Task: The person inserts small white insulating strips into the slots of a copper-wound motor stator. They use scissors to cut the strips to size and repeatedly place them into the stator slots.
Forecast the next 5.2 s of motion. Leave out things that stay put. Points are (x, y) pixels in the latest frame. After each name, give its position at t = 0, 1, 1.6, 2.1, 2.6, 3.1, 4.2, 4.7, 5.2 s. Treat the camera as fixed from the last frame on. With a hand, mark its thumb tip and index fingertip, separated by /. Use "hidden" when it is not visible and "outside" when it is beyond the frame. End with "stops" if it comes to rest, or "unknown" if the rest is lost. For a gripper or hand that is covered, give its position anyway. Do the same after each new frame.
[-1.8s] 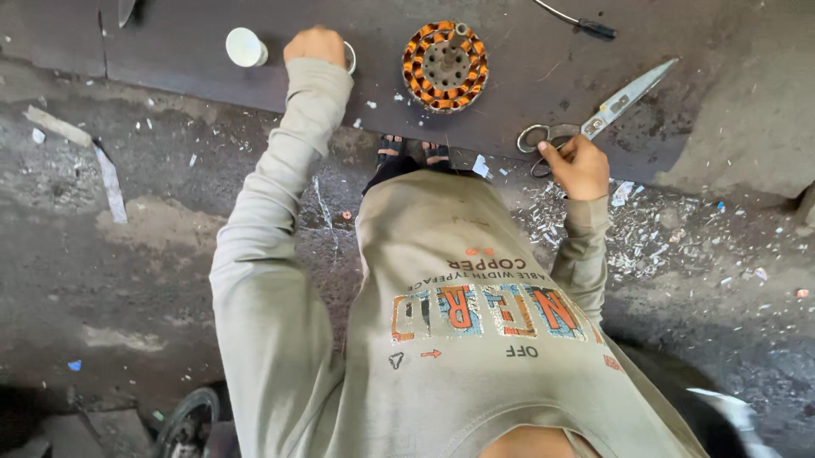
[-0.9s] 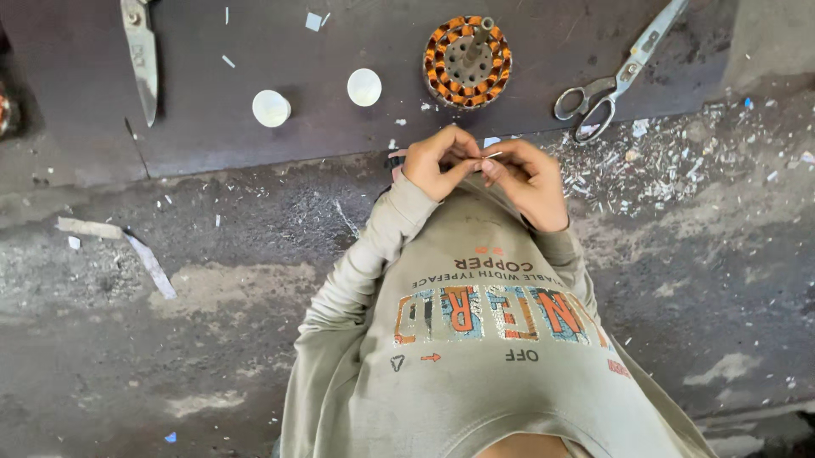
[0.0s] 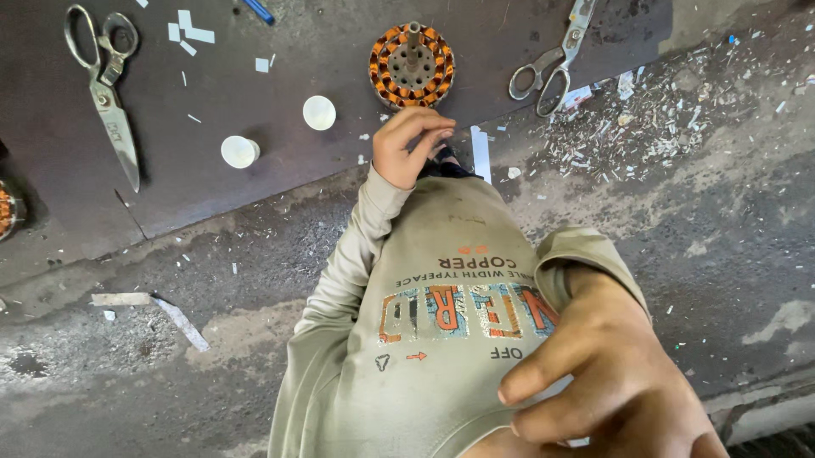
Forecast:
small white insulating sleeve: hidden (470, 145) (473, 143) (471, 142) (469, 142) (458, 140) (426, 139) (424, 125) (424, 125)
left hand: (440, 132)/(447, 124) (434, 137)/(433, 121) (439, 139)/(441, 121) (438, 140)/(442, 124) (434, 141)/(449, 119) (430, 142)/(444, 107) (416, 141)/(421, 118) (375, 129)/(364, 103) (309, 119)/(302, 114)
right hand: (635, 427)/outside (467, 141)/(465, 135) (465, 137)/(466, 129) (465, 137)/(464, 130) (459, 139)/(459, 135) (457, 137)/(461, 133) (448, 156)/(458, 165) (478, 136)/(474, 150) (496, 121)/(488, 142)

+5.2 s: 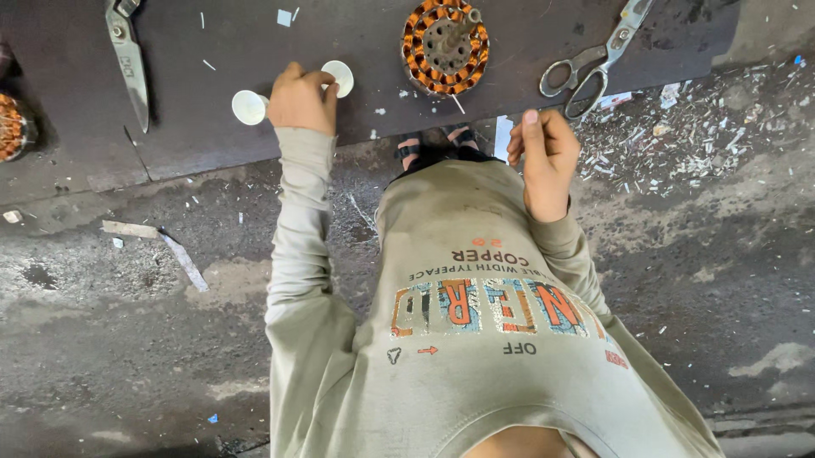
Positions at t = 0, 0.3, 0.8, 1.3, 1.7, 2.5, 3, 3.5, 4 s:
small white insulating sleeve: hidden hidden hidden (490, 134) (512, 121) (502, 115) (502, 119) (496, 118) (494, 119)
left hand: (332, 88)/(326, 83) (329, 82)/(321, 84) (333, 88)/(326, 87) (468, 138)/(469, 125) (450, 97)/(451, 90) (473, 116)/(475, 107) stops
right hand: (531, 115)/(520, 136) (524, 123)/(514, 142) (517, 124)/(512, 139) (490, 142)/(491, 131) (513, 124)/(520, 120) (500, 122)/(517, 112) (498, 125)/(514, 116) (493, 122)/(508, 114) (493, 123)/(507, 115)

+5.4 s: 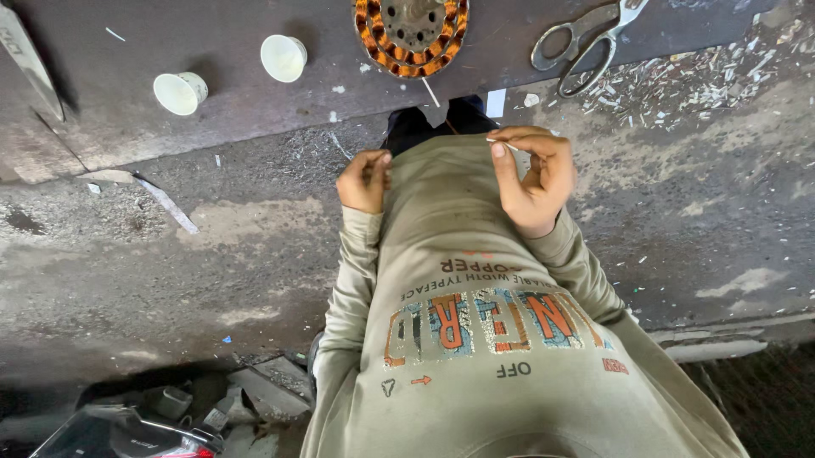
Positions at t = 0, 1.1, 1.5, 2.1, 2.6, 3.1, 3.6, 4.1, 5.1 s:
small white insulating sleeve: (502, 144) (477, 134) (477, 138) (478, 139) (481, 139) (474, 138) (471, 139) (475, 140) hidden
left hand: (388, 157)/(383, 147) (444, 139)/(440, 129) (446, 141)/(446, 129) (444, 143)/(446, 132) (444, 141)/(447, 130) (454, 143)/(447, 132) (444, 137)/(445, 125) (451, 137)/(461, 126) (281, 96)/(279, 85)
right hand: (499, 147)/(520, 142) (477, 141)/(497, 130) (479, 143)/(497, 136) (477, 145)/(497, 136) (480, 145)/(500, 139) (473, 143)/(489, 138) (467, 145)/(477, 137) (472, 144)/(484, 138) (499, 150)/(508, 152)

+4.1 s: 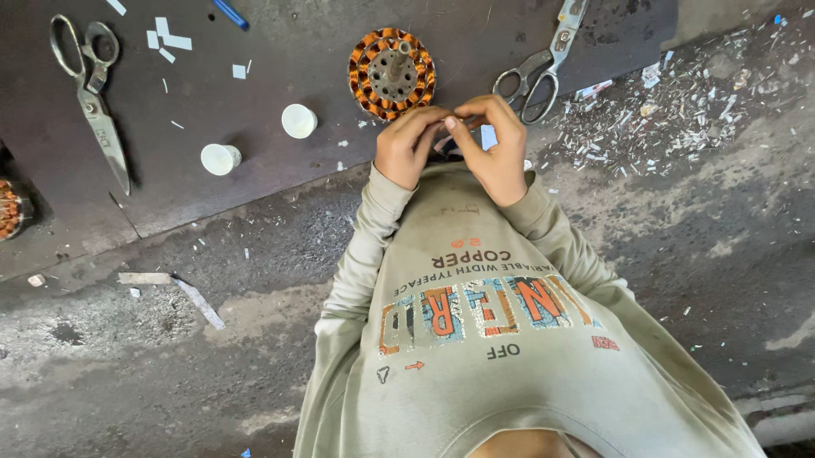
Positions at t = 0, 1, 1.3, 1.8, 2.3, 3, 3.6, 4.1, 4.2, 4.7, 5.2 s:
small white insulating sleeve: hidden hidden hidden hidden (422, 161) (493, 137) (494, 131) (490, 132) (481, 137) (479, 132) (501, 118)
left hand: (438, 125)/(443, 113) (302, 110)/(300, 103) (312, 104)/(314, 106) (313, 107)/(313, 106) (406, 165)/(408, 140) (403, 131)/(406, 121) (466, 138)/(464, 124) (456, 142)/(461, 130) (456, 145)/(460, 133) (444, 140)/(452, 118) (450, 133)/(448, 125)
right hand: (452, 120)/(461, 114) (474, 119)/(483, 123) (465, 131)/(475, 135) (479, 139)/(486, 145) (433, 167)/(433, 149) (495, 134)/(504, 131) (492, 132)/(507, 126) (491, 129)/(501, 127) (482, 134)/(491, 130) (478, 125)/(488, 127) (504, 111)/(509, 113)

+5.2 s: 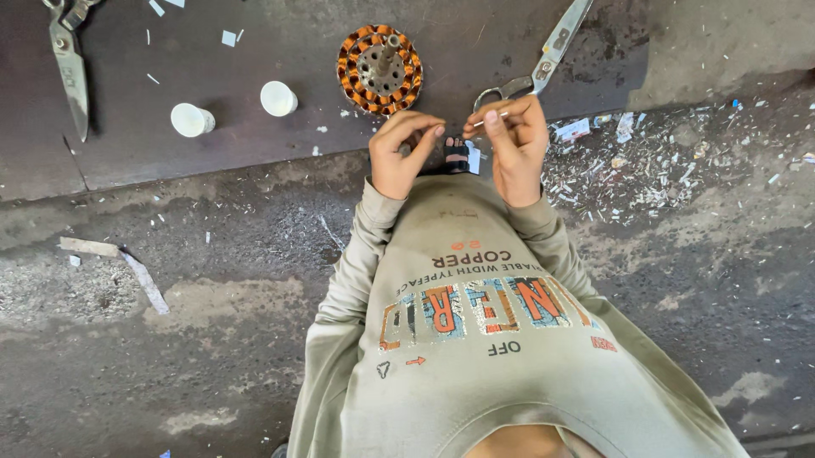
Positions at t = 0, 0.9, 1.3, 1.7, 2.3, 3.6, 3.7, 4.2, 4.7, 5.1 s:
small white insulating sleeve: (490, 120) (465, 122) (464, 122) (460, 124) hidden (424, 115) stops
white paper cup: (278, 98) (278, 98) (278, 98) (278, 98) (278, 98) (278, 98) (278, 98) (310, 103) (304, 91) (295, 94)
left hand: (437, 130)/(437, 122) (440, 132)/(440, 122) (441, 134)/(444, 123) (441, 139)/(445, 111) (437, 136)/(445, 108) (419, 131)/(420, 109) (391, 133)/(388, 115) (302, 102)/(303, 102) (301, 97)/(295, 97) (403, 163)/(403, 150)
right hand: (493, 114)/(497, 117) (462, 124)/(473, 120) (462, 123)/(475, 122) (454, 127)/(470, 123) (446, 129)/(462, 128) (459, 128)/(466, 136) (466, 123)/(474, 132) (492, 121)/(498, 129) (491, 120)/(496, 130) (452, 166)/(452, 147)

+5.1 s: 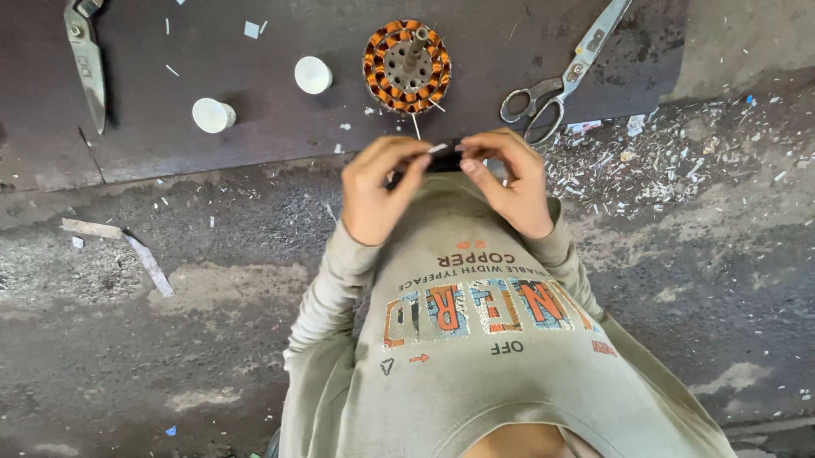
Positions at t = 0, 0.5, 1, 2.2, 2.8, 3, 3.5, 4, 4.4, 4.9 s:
small white insulating sleeve: (437, 149) (520, 139) (523, 122) (512, 98) (506, 95) (503, 97) (487, 97) (473, 105) (466, 107) (458, 106)
left hand: (421, 162)/(422, 149) (445, 105)/(440, 85) (431, 99)/(431, 93) (478, 100)/(478, 91) (477, 106)/(479, 96) (477, 106)/(480, 96) (472, 116)/(476, 75) (459, 115)/(466, 84) (454, 107)/(457, 96) (453, 108)/(452, 98)
right hand: (470, 165)/(470, 146) (538, 126)/(542, 132) (522, 114)/(535, 116) (520, 95)/(520, 94) (513, 94)/(514, 92) (510, 94)/(510, 92) (489, 96)/(496, 96) (472, 104)/(481, 103) (478, 99)/(494, 113) (480, 100)/(503, 121)

